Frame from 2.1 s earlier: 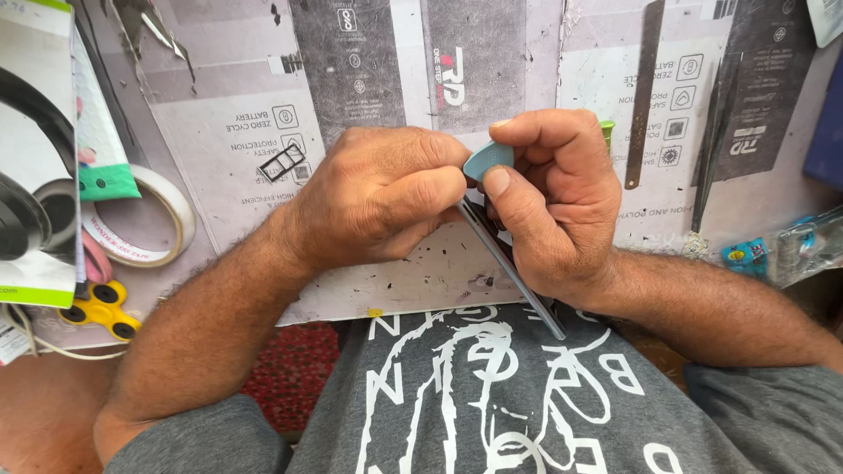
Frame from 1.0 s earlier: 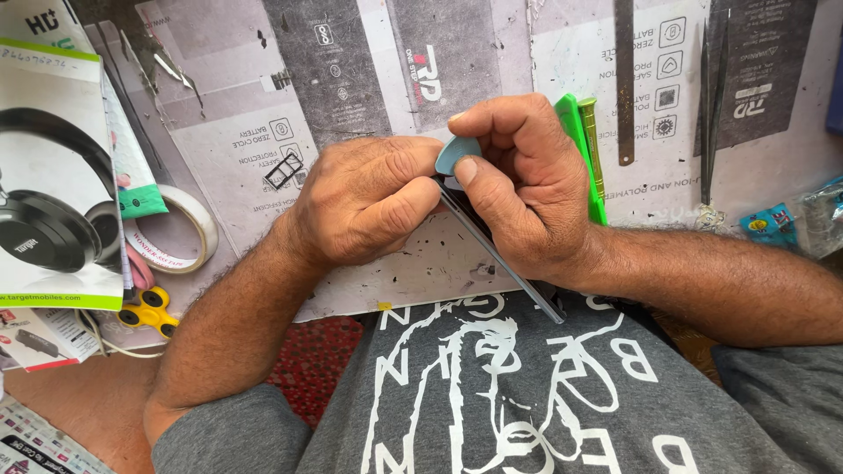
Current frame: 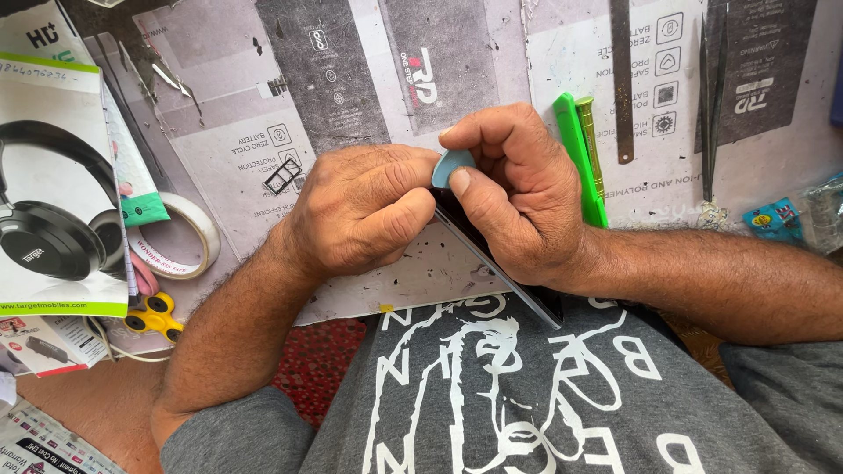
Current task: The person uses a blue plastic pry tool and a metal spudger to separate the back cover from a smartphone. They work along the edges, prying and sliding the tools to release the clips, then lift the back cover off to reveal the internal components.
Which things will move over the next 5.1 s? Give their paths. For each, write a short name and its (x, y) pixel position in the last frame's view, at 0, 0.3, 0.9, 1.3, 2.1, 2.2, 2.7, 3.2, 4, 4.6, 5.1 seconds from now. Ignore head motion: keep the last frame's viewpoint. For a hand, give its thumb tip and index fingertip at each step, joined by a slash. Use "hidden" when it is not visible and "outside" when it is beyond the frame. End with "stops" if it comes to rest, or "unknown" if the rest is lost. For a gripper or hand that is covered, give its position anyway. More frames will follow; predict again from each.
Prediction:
dark grey smartphone: (495, 253) (498, 254) (497, 254) (485, 259) (479, 254) (473, 246) (475, 246) (470, 260) (478, 260) (477, 261) (475, 269)
blue plastic pry pick: (452, 167) (452, 171) (457, 179) (454, 182) (447, 173) (457, 173) (465, 168) (465, 178) (455, 195) (451, 198) (448, 208)
left hand: (437, 188)/(416, 204) (439, 189)/(421, 205) (437, 191)/(418, 203) (436, 190)/(418, 205) (437, 191)/(419, 206) (434, 191)/(415, 206) (441, 213)/(424, 203) (440, 196)/(416, 208) (446, 221)/(414, 217) (442, 218)/(409, 212) (436, 233)/(402, 216)
right hand: (463, 174)/(457, 148) (464, 177)/(458, 150) (464, 188)/(454, 153) (464, 195)/(443, 149) (459, 197)/(460, 154) (459, 187)/(470, 154) (461, 207)/(466, 193) (458, 218)/(460, 206) (471, 209)/(471, 171) (462, 213)/(457, 176) (461, 214)/(451, 186)

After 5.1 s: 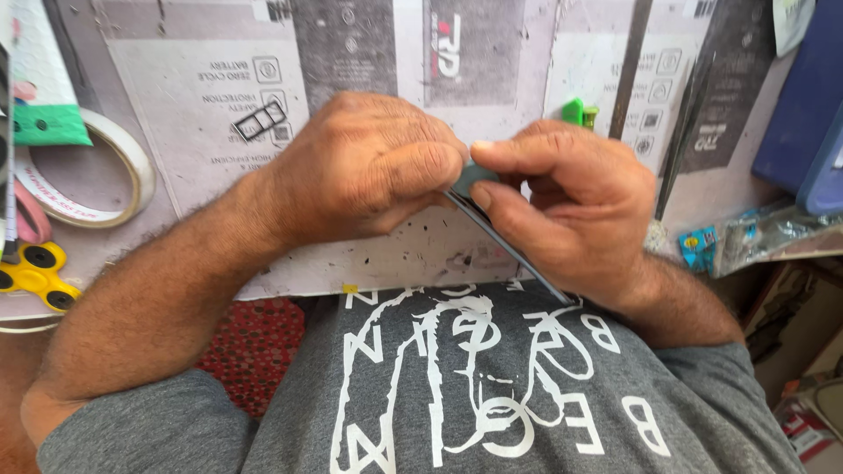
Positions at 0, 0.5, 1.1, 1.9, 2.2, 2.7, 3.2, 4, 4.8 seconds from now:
dark grey smartphone: (501, 241) (512, 243) (504, 235) (505, 235) (504, 235) (502, 233) (498, 229) (497, 219) (494, 215)
blue plastic pry pick: (474, 178) (466, 169) (468, 174) (480, 184) (488, 191) (503, 207) (511, 217) (531, 235) (549, 261)
left hand: (457, 204)/(431, 180) (460, 195)/(424, 190) (442, 181)/(428, 171) (439, 169)/(427, 172) (431, 169)/(429, 168) (436, 172)/(439, 165) (435, 163)/(418, 163) (444, 162)/(432, 152) (440, 150)/(417, 149)
right hand: (483, 186)/(486, 153) (469, 181)/(471, 145) (475, 178)/(468, 153) (489, 193)/(483, 165) (496, 200)/(493, 169) (509, 212)/(506, 187) (516, 222)/(513, 197) (537, 238)/(537, 217) (549, 264)/(551, 247)

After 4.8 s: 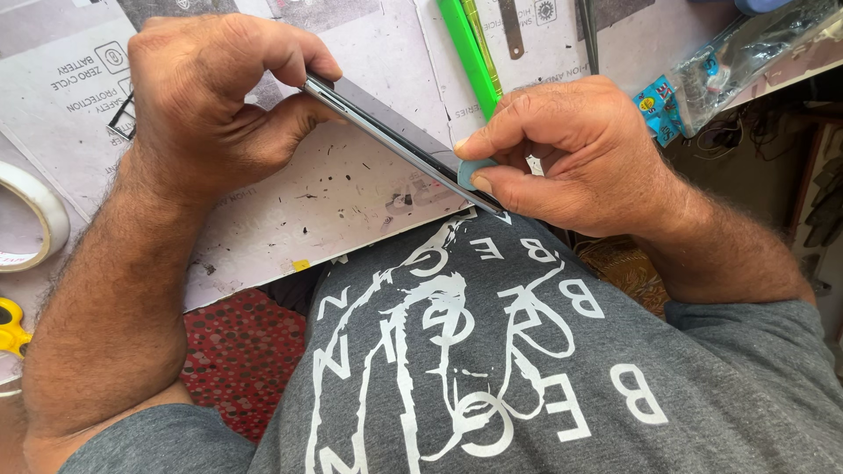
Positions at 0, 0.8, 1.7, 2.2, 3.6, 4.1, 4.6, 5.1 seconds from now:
dark grey smartphone: (404, 141) (398, 138) (393, 142) (394, 152) (397, 120) (397, 141) (374, 150) (376, 126)
blue plastic pry pick: (474, 172) (486, 185) (483, 194) (414, 145) (349, 10) (369, 2) outside outside
left hand: (332, 92)/(289, 85) (315, 77)/(280, 80) (314, 81)/(278, 75) (330, 96)/(310, 66) (356, 80)/outside (365, 103)/outside (381, 132)/outside (385, 140)/outside
right hand: (478, 177)/(469, 155) (494, 188)/(484, 165) (490, 196)/(482, 170) (420, 150)/(410, 124) (358, 17)/outside (380, 8)/outside (372, 3)/outside outside

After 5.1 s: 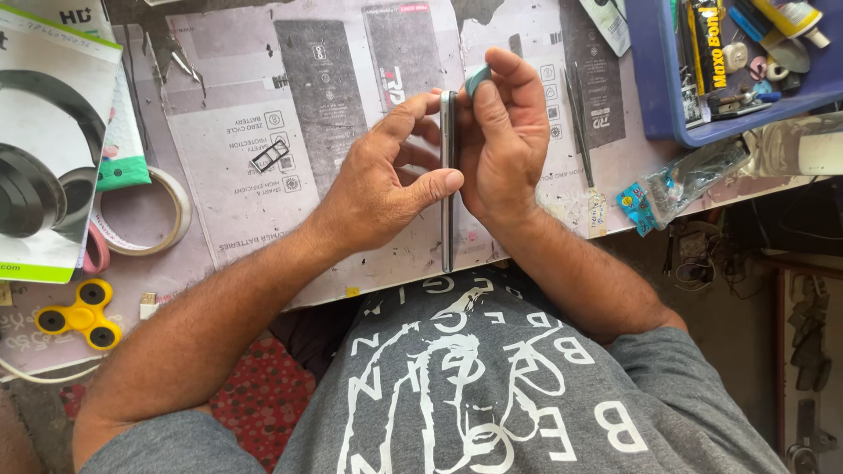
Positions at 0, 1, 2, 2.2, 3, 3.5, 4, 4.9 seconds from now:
blue plastic pry pick: (477, 82) (467, 141) (463, 134) (465, 133) (467, 133) (463, 119) (457, 127) (458, 143)
left hand: (458, 182)/(440, 99) (466, 202)/(414, 64) (462, 202)/(413, 67) (459, 202)/(410, 66) (462, 204)/(406, 70) (464, 192)/(421, 61) (457, 194)/(409, 72) (454, 199)/(409, 72)
right hand: (487, 91)/(493, 60) (471, 149)/(487, 119) (467, 139)/(481, 116) (469, 137)/(484, 114) (473, 137)/(486, 114) (477, 118)/(491, 100) (465, 126)/(476, 111) (464, 141)/(476, 121)

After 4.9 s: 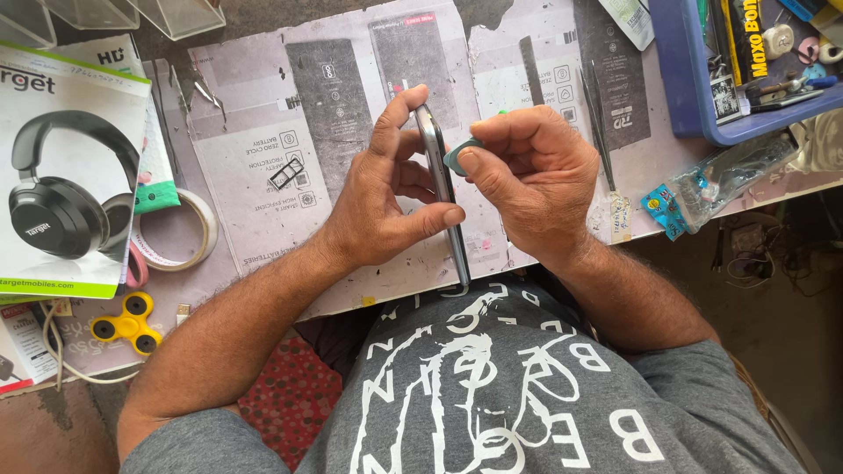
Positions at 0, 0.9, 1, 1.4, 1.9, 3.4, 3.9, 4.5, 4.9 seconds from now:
dark grey smartphone: (444, 190) (436, 183) (430, 177) (438, 155) (449, 171) (454, 171) (451, 171) (434, 153) (422, 155)
blue plastic pry pick: (462, 157) hidden hidden hidden (517, 140) stops
left hand: (462, 213)/(415, 87) (452, 213)/(400, 86) (452, 210)/(386, 88) (439, 192)/(382, 79) (432, 168)/(384, 130) (435, 162)/(384, 135) (421, 151)/(379, 144) (426, 165)/(410, 147) (470, 214)/(487, 208)
right hand: (470, 155)/(482, 134) (475, 214)/(490, 116) (455, 253)/(457, 117) (440, 215)/(420, 93) (456, 214)/(419, 120) (459, 216)/(415, 125) (456, 189)/(414, 125) (449, 150)/(412, 106) (431, 179)/(415, 116)

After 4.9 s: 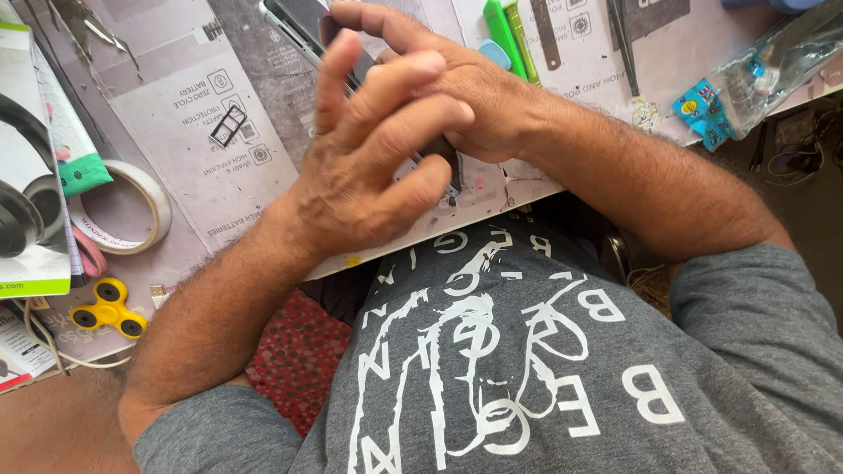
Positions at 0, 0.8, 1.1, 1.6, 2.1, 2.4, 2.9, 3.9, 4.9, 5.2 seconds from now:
dark grey smartphone: (362, 86) (370, 76) (397, 56) (357, 72) (367, 83) (363, 84) (334, 41) (358, 58) stops
blue plastic pry pick: (493, 57) (493, 57) (493, 57) (493, 57) (493, 57) (493, 57) (493, 57) (444, 101) (429, 106) (429, 117)
left hand: (435, 157)/(454, 149) (455, 198)/(461, 189) (460, 175)/(366, 105) (344, 95)/outside (359, 107)/outside (354, 105)/outside (317, 44)/outside (318, 30)/(313, 2) (317, 29)/(317, 22) (320, 22)/(322, 19)
right hand: (379, 117)/(344, 30) (377, 112)/(350, 28) (400, 68)/outside (367, 123)/outside (386, 120)/outside (383, 117)/outside (542, 1)/outside (431, 114)/(431, 93) (420, 111)/(426, 93) (426, 120)/(431, 103)

